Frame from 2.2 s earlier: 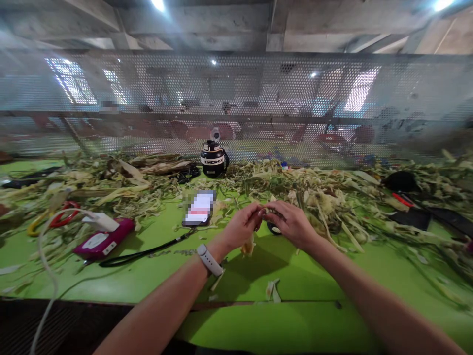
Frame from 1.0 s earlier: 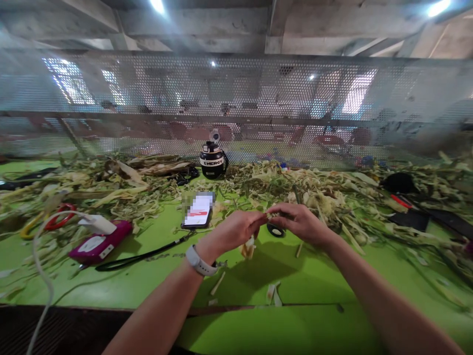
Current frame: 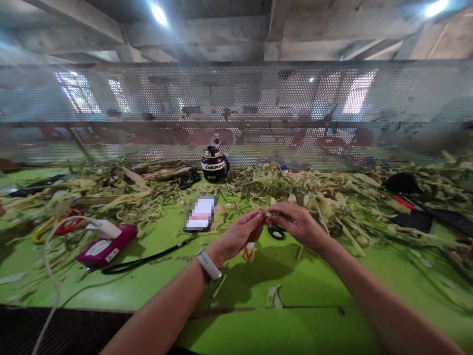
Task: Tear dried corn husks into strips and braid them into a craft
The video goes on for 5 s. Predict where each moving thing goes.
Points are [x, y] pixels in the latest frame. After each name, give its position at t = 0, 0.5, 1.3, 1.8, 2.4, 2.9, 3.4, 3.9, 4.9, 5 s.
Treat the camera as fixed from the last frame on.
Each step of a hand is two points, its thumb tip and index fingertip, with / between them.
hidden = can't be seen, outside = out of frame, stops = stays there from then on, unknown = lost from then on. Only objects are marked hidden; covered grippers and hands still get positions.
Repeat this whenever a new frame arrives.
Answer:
pale corn husk braid: [251, 247] [249, 249] [251, 250] [251, 251] [251, 247] [241, 229] stops
left hand: [267, 215]/[263, 225] [271, 222]/[266, 231] [273, 220]/[268, 232] [273, 223]/[270, 233] [274, 229]/[270, 237] [236, 192]/[235, 193] [230, 191]/[230, 191] [236, 196]/[235, 196] stops
right hand: [270, 219]/[262, 213] [270, 224]/[262, 218] [272, 224]/[267, 220] [273, 227]/[269, 225] [273, 226]/[268, 223] [299, 193]/[297, 193] [292, 198]/[290, 201] [324, 197]/[323, 202] [315, 179]/[318, 182] [315, 166]/[317, 171]

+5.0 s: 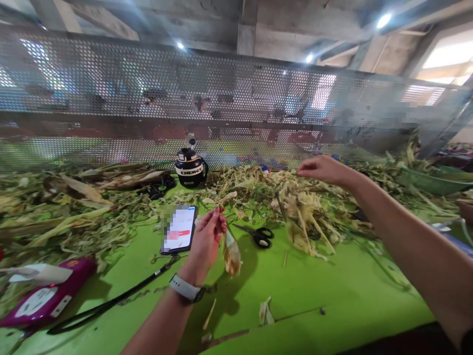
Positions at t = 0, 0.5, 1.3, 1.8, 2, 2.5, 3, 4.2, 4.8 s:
pale corn husk braid: [231, 249] [230, 251] [232, 256] [233, 258] [236, 265] [230, 253] stops
left hand: [223, 212]/[220, 214] [223, 211]/[221, 209] [239, 223]/[238, 224] [244, 226]/[241, 238] [251, 242]/[250, 252] [235, 219]/[237, 228] [222, 211]/[221, 217] [231, 216]/[228, 223] [227, 216]/[226, 227]
right hand: [296, 175]/[298, 178] [250, 201]/[258, 205] [265, 214]/[273, 218] [270, 214]/[272, 216] [267, 209]/[269, 210] [253, 239]/[255, 241] [285, 237]/[279, 230] [235, 226]/[240, 232] [249, 234]/[246, 236]

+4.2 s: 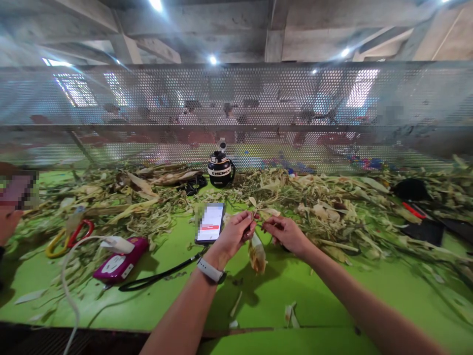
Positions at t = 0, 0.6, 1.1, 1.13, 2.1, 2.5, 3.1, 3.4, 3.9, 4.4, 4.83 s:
left hand: [258, 216]/[255, 222] [253, 216]/[253, 227] [260, 226]/[260, 232] [262, 228]/[262, 234] [241, 207]/[242, 212] [250, 214]/[251, 220] [251, 215]/[253, 221] [251, 220]/[253, 226] [250, 222]/[253, 226] [250, 226]/[253, 226] [255, 229]/[259, 228]
right hand: [261, 226]/[265, 232] [275, 235]/[272, 237] [292, 226]/[288, 229] [293, 221]/[289, 224] [287, 246]/[287, 255] [269, 216]/[274, 228] [260, 222]/[260, 229] [259, 225]/[267, 235] [260, 233]/[267, 240] [271, 231]/[280, 239] [277, 226]/[291, 232]

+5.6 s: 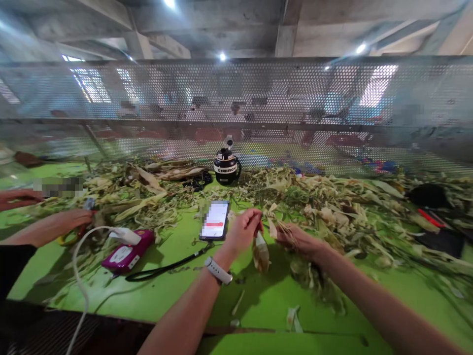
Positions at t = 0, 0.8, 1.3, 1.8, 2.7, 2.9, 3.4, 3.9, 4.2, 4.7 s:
pale corn husk braid: [260, 248] [259, 246] [259, 246] [260, 247] [260, 246] [260, 247] [262, 250] [274, 257] stops
left hand: [265, 216]/[265, 221] [240, 207]/[238, 206] [247, 209]/[244, 209] [254, 210]/[250, 210] [252, 212]/[254, 211] [249, 212]/[253, 211] [260, 220]/[264, 213] [282, 261]/[279, 259] [281, 265]/[276, 255] [279, 262]/[279, 266]
right hand: [271, 236]/[279, 239] [310, 258]/[303, 255] [304, 212]/[301, 209] [250, 220]/[254, 217] [253, 219]/[259, 227] [254, 219]/[253, 230] [272, 214]/[270, 224] [274, 234]/[281, 245] [277, 241]/[281, 252] [275, 242]/[278, 252]

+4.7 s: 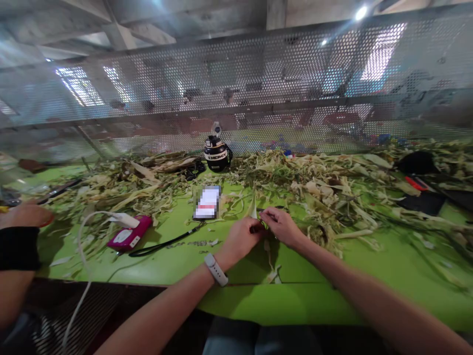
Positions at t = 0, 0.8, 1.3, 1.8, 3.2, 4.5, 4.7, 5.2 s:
left hand: [265, 233]/[265, 236] [272, 228]/[268, 233] [265, 225]/[264, 231] [267, 232]/[269, 231] [268, 227]/[265, 231] [266, 234]/[264, 227] [265, 235]/[263, 230] [259, 227]/[265, 226]
right hand: [259, 215]/[264, 224] [268, 213]/[270, 214] [281, 220]/[276, 217] [269, 204]/[261, 201] [272, 224]/[274, 229] [270, 236]/[264, 231] [271, 234]/[265, 231] [271, 223]/[266, 227]

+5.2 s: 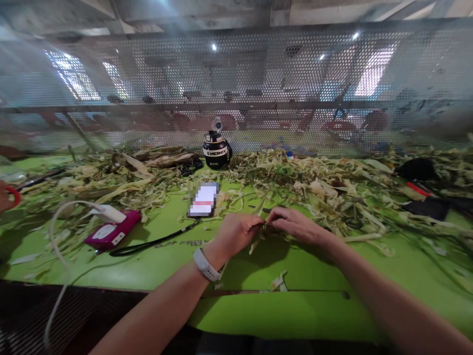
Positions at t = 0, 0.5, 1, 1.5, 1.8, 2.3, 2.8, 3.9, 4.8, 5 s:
pale corn husk braid: [260, 232] [259, 230] [261, 223] [266, 236] [265, 235] [267, 231] [268, 223] [262, 229] stops
left hand: [260, 228]/[267, 226] [263, 223]/[268, 221] [262, 220]/[265, 217] [271, 226]/[269, 227] [271, 223]/[265, 226] [270, 227]/[260, 228] [271, 223]/[265, 226] [271, 221]/[261, 232] [268, 217]/[262, 229] [262, 213]/[262, 220]
right hand: [274, 223]/[269, 227] [264, 228]/[259, 225] [278, 213]/[280, 218] [283, 215]/[287, 217] [279, 208]/[284, 214] [274, 211]/[280, 217] [271, 209]/[275, 214] [267, 208]/[274, 212] [266, 211]/[273, 215] [266, 217]/[270, 221]

